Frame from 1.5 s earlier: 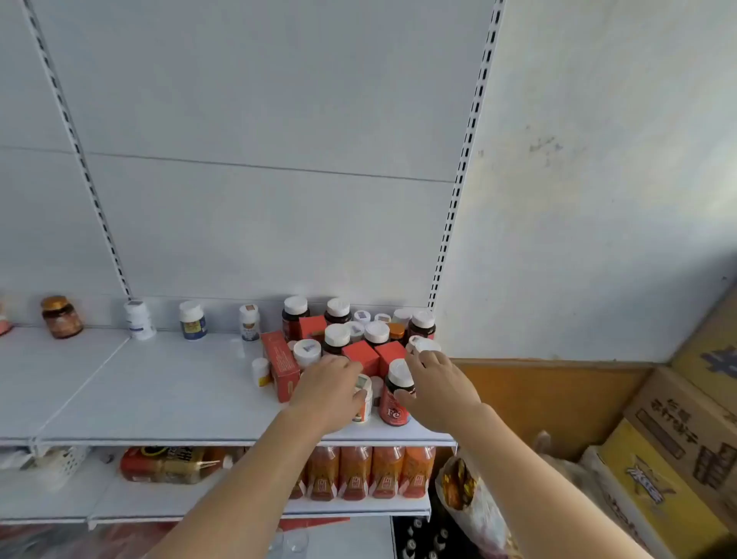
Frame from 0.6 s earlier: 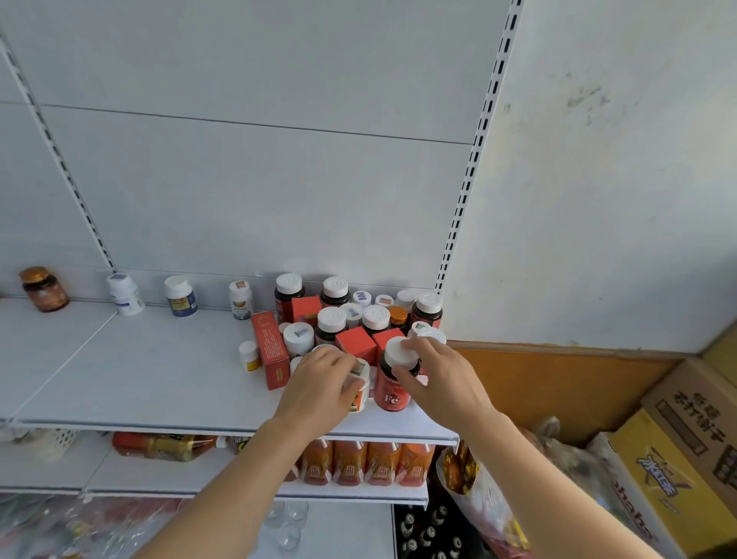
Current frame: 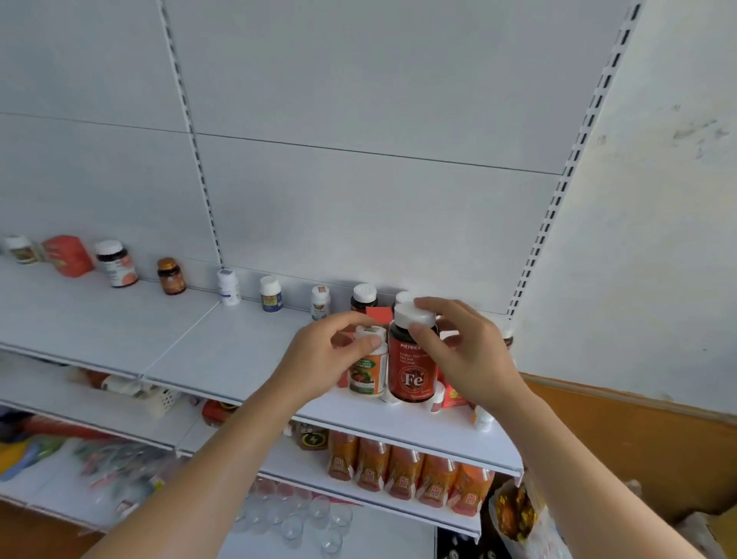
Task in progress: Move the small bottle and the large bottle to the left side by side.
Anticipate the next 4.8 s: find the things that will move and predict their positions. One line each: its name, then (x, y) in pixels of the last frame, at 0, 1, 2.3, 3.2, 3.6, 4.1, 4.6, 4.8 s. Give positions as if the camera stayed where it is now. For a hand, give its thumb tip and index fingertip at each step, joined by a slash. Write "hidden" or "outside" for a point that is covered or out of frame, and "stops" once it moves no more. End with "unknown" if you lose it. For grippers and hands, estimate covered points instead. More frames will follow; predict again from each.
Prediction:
small white bottle with green and orange label: (367, 363) outside outside (37, 249) (34, 249) (27, 248) (20, 246) (20, 246)
large dark Fe bottle with red label and white cap: (412, 354) outside outside outside outside outside outside outside
left hand: (376, 335)/(377, 321) outside outside (24, 241)/(32, 244) (20, 241)/(24, 237) outside outside outside
right hand: (418, 325)/(416, 301) outside outside outside/(5, 232) outside outside outside outside

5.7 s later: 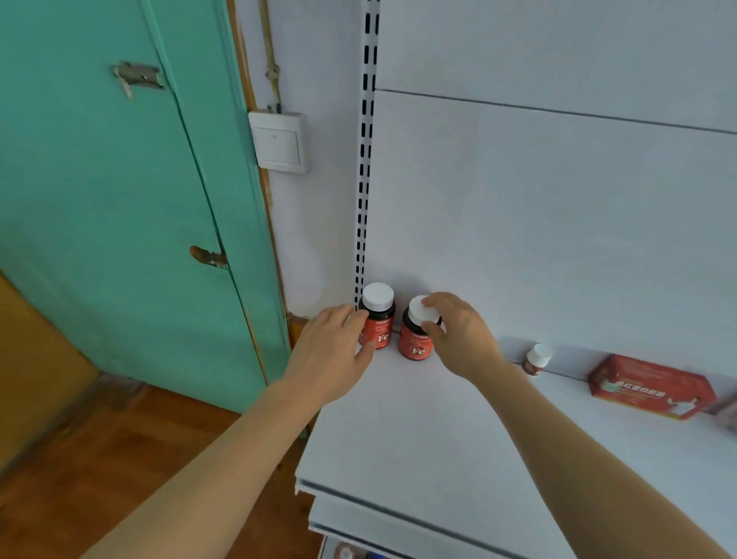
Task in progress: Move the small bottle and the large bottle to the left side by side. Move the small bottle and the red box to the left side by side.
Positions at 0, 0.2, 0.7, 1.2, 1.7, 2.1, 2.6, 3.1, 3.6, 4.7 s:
left hand: (372, 339)/(364, 312) (369, 333)/(364, 304) (366, 324)/(363, 302) (526, 371)/(521, 332) outside unknown
right hand: (431, 325)/(427, 305) (427, 321)/(422, 302) (420, 323)/(420, 302) (576, 399)/(615, 366) outside unknown

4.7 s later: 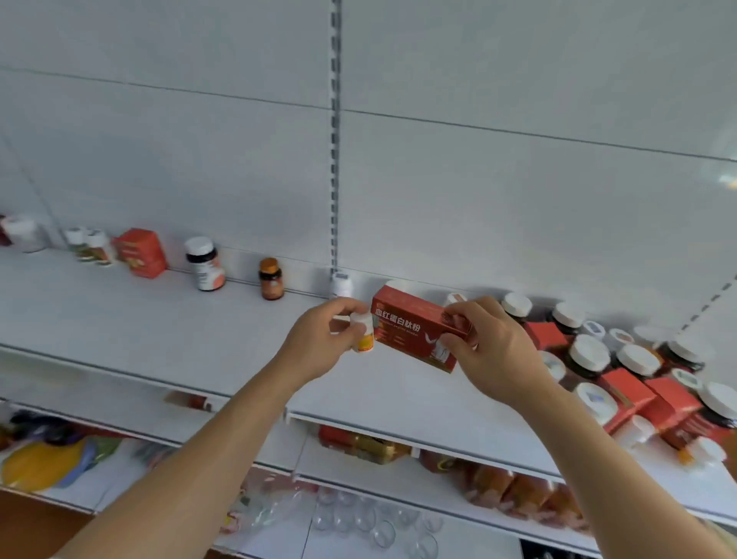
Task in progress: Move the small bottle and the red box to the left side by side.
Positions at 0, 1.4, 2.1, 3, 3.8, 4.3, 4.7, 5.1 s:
tiny white bottle with yellow label: (363, 332) outside outside outside outside outside outside outside
long red box: (417, 328) (14, 259) outside outside outside stops
left hand: (361, 324)/(367, 309) outside outside outside outside outside outside outside
right hand: (444, 335)/(446, 310) (17, 254)/(21, 237) outside outside outside outside outside outside

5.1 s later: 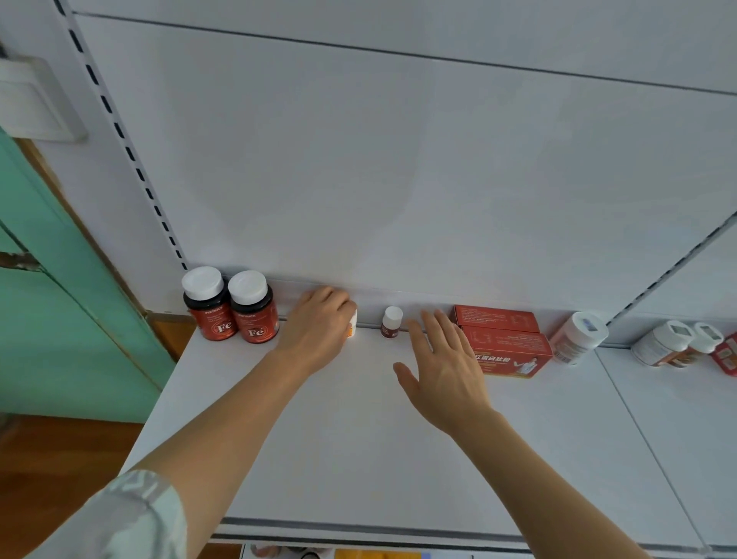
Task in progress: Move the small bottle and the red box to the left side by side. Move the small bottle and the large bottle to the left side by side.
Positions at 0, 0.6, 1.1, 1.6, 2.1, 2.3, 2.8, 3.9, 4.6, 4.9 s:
left hand: (340, 327)/(343, 319) (492, 354)/(477, 318) outside outside outside outside outside outside outside outside
right hand: (402, 365)/(419, 325) (508, 398)/(537, 353) outside outside outside outside outside outside outside outside

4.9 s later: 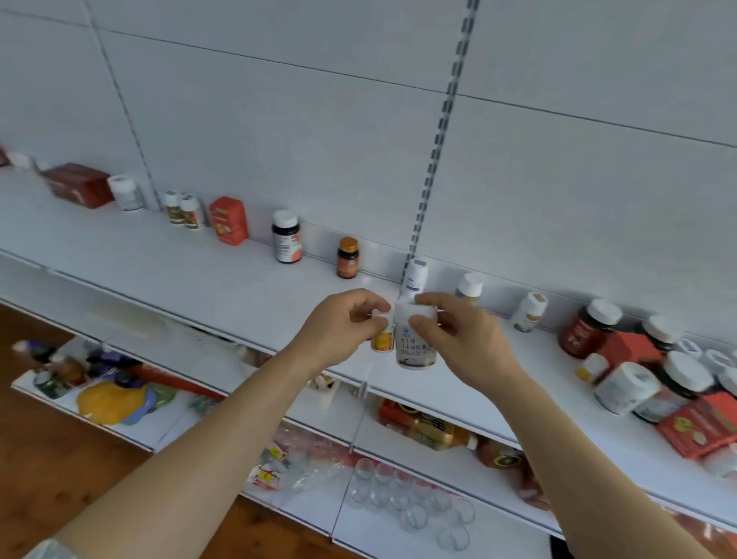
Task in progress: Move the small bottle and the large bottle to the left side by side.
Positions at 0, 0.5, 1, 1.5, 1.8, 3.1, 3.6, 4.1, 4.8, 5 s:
tiny white bottle with yellow label: (382, 332) (262, 268) (127, 232) (54, 200) (73, 188) (19, 165) outside (7, 168) (9, 160) hidden
large white bottle with gray print: (415, 337) (289, 263) (158, 217) (101, 192) (129, 190) (136, 192) stops
left hand: (383, 320)/(389, 309) (260, 259)/(264, 249) (124, 221)/(125, 213) (50, 192)/(52, 184) (69, 183)/(73, 174) (11, 160)/(18, 152) outside outside/(6, 161) outside/(6, 155) outside/(9, 148)
right hand: (417, 316)/(417, 299) (284, 249)/(284, 235) (154, 212)/(155, 199) (98, 189)/(101, 179) (129, 189)/(134, 183) (51, 168)/(68, 154) outside/(16, 148) outside/(17, 155) outside/(21, 150) outside/(24, 154)

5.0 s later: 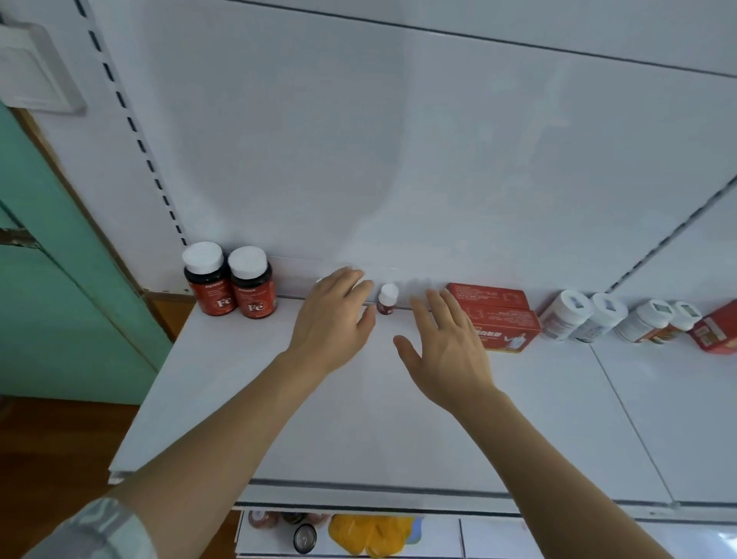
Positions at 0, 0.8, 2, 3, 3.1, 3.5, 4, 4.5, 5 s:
left hand: (366, 306)/(364, 289) outside outside outside outside outside outside outside outside
right hand: (400, 333)/(419, 298) outside outside outside outside outside outside outside outside

